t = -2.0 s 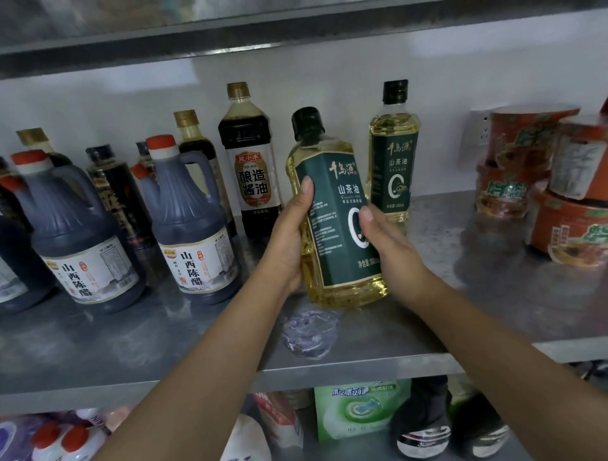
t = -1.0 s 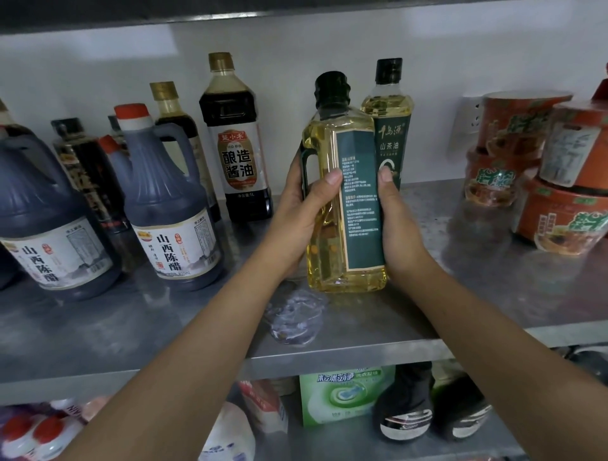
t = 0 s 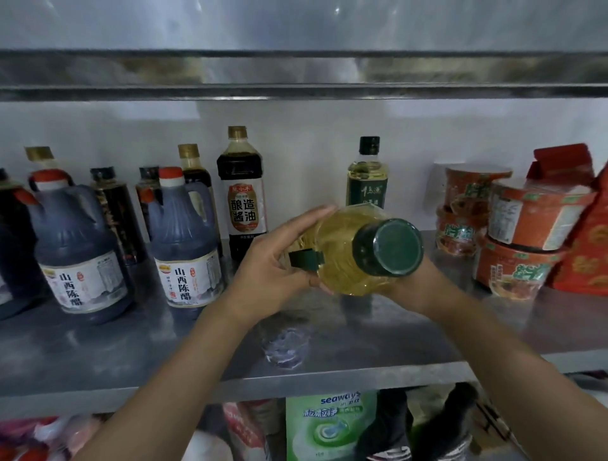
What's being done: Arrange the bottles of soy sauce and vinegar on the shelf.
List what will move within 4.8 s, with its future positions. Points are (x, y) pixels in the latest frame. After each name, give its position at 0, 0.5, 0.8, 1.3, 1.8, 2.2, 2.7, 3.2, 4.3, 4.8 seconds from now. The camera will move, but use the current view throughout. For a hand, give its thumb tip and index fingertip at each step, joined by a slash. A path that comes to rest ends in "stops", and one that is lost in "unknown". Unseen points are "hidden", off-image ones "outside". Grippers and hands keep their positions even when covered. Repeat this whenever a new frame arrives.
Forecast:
green-labelled camellia oil bottle: (356, 249) (349, 281) (372, 269) (335, 242) (341, 248) (305, 212) (294, 199) (304, 197) stops
green-labelled camellia oil bottle: (367, 188) (367, 188) (367, 188) (367, 188) (367, 188) (367, 188) (367, 188) (367, 188) (366, 221) (370, 227)
left hand: (334, 273)/(331, 206) (361, 205)/(332, 240) (352, 183)/(332, 226) (312, 237)/(322, 214) (312, 240)/(329, 226) (281, 229)/(291, 223) (278, 234)/(286, 228) (285, 235)/(291, 231) (369, 217)/(355, 209) (362, 224)/(354, 219)
right hand: (347, 282)/(364, 255) (364, 225)/(345, 262) unknown

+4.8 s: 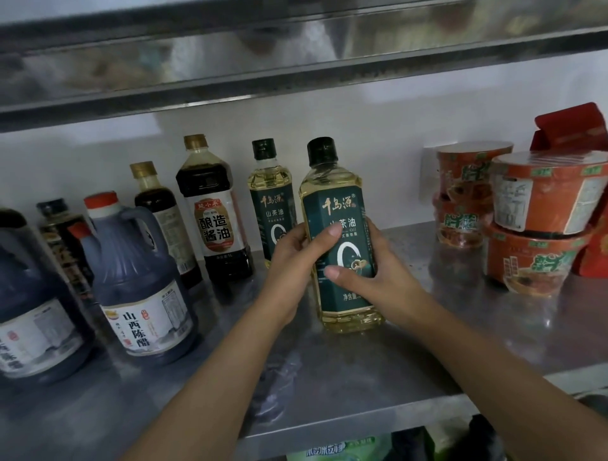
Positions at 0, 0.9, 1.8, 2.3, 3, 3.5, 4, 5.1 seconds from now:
green-labelled camellia oil bottle: (338, 241) (341, 246) (350, 244) (351, 241) (321, 246) (312, 253) (368, 223) (414, 227)
left hand: (341, 230)/(335, 224) (339, 233)/(338, 225) (337, 238)/(332, 218) (337, 236)/(336, 219) (291, 213)/(328, 220) (282, 215)/(327, 225) (369, 258)/(335, 190) (283, 214)/(301, 204)
right hand: (329, 268)/(343, 216) (345, 257)/(350, 218) (349, 275)/(361, 220) (350, 269)/(357, 222) (341, 289)/(339, 221) (335, 292)/(339, 227) (344, 267)/(364, 218) (444, 223)/(386, 217)

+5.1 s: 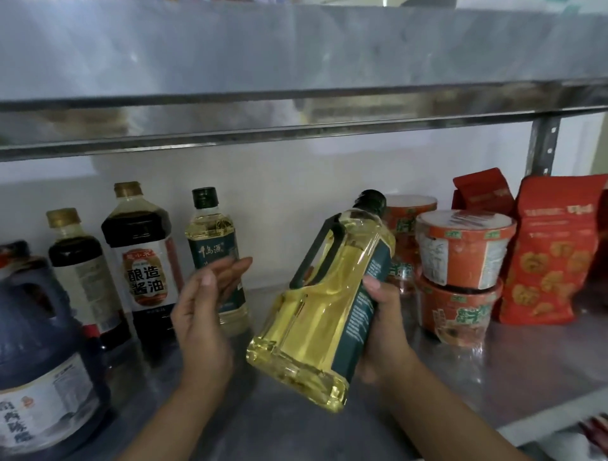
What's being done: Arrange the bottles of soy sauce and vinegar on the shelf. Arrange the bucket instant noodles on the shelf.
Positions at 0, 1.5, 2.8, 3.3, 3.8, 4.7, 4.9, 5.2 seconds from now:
green-labelled camellia oil bottle: (325, 302) (279, 248) (279, 233) stops
orange instant noodle tub: (463, 249) (463, 249) (476, 250) (467, 247) (308, 288) (273, 316) (273, 316) (284, 294)
left hand: (211, 273)/(231, 262) (243, 288)/(257, 281) (481, 262)/(441, 226) (478, 260)/(422, 230) (306, 293)/(286, 268) (261, 344)/(227, 289) (265, 344)/(230, 291) (283, 375)/(234, 280)
right hand: (360, 292)/(314, 278) (265, 274)/(296, 245) (546, 274)/(585, 222) (471, 270)/(517, 212) (320, 293)/(338, 258) (274, 331)/(284, 292) (276, 330)/(282, 296) (313, 314)/(295, 283)

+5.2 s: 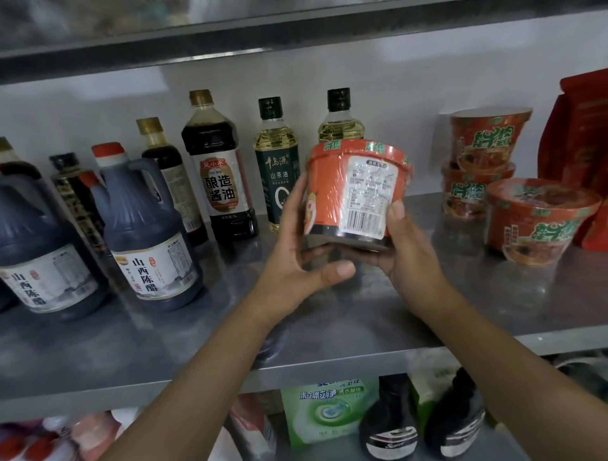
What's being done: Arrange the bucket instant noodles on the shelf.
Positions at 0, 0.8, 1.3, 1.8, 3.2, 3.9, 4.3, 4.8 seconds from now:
orange instant noodle tub: (353, 194) (355, 201) (335, 195) (330, 200) (329, 201) (323, 208) (356, 202) (381, 225)
left hand: (356, 254)/(307, 178) (352, 243)/(312, 191) (316, 222)/(314, 205) (322, 213)/(315, 205) (317, 206)/(316, 204) (318, 211)/(320, 208) (361, 260)/(315, 185) (412, 259)/(352, 198)
right hand: (388, 202)/(363, 187) (371, 208)/(374, 177) (356, 235)/(376, 173) (348, 244)/(373, 178) (351, 241)/(372, 181) (341, 249)/(356, 193) (362, 240)/(377, 166) (432, 175)/(405, 190)

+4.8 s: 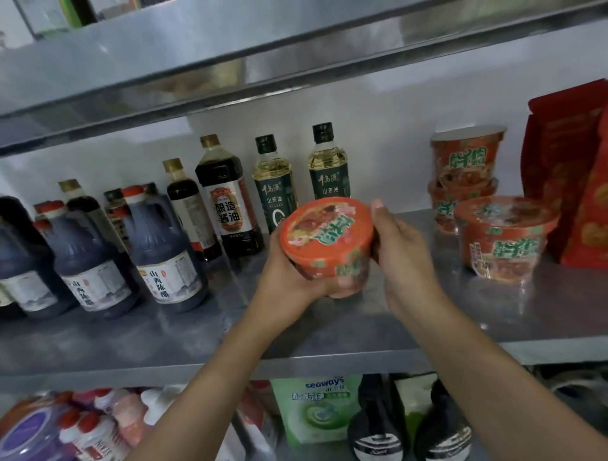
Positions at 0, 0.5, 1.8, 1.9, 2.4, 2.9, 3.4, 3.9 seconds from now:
orange instant noodle tub: (328, 245) (319, 231) (252, 256) stops
orange instant noodle tub: (503, 238) (503, 238) (503, 238) (493, 236) (422, 222) (333, 232) (325, 233) (327, 236)
left hand: (353, 274)/(311, 223) (295, 210)/(339, 231) (346, 245)/(314, 196) (362, 243)/(335, 197) (367, 214)/(352, 202) (301, 232)/(326, 228) (306, 242)/(328, 237) (315, 249)/(321, 230)
right hand: (373, 202)/(353, 215) (319, 215)/(333, 200) (464, 218)/(506, 189) (460, 231)/(517, 201) (409, 209)/(470, 179) (323, 251)/(370, 211) (335, 252)/(336, 234) (331, 246)/(335, 227)

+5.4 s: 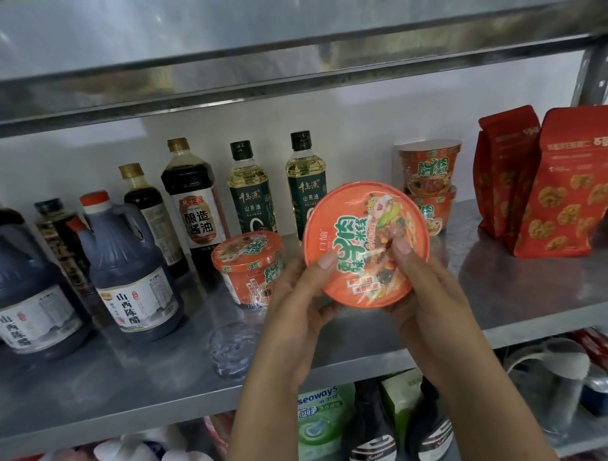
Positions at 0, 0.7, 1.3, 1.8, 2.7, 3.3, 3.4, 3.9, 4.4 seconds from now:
orange instant noodle tub: (366, 245) (363, 261) (372, 238) (355, 231) (393, 223) (322, 209) (286, 197) (236, 222) (237, 223)
left hand: (344, 268)/(338, 239) (336, 259)/(313, 224) (363, 284)/(331, 225) (330, 247)/(357, 240) (369, 258)/(354, 230) (306, 241)/(280, 190) (275, 232)/(241, 184) (233, 254)/(209, 227) (298, 238)/(295, 216)
right hand: (390, 248)/(375, 227) (399, 246)/(374, 227) (384, 239)/(390, 223) (339, 264)/(384, 202) (436, 231)/(410, 223) (348, 225)/(350, 190) (308, 219)/(312, 182) (257, 246)/(260, 215) (306, 228)/(317, 195)

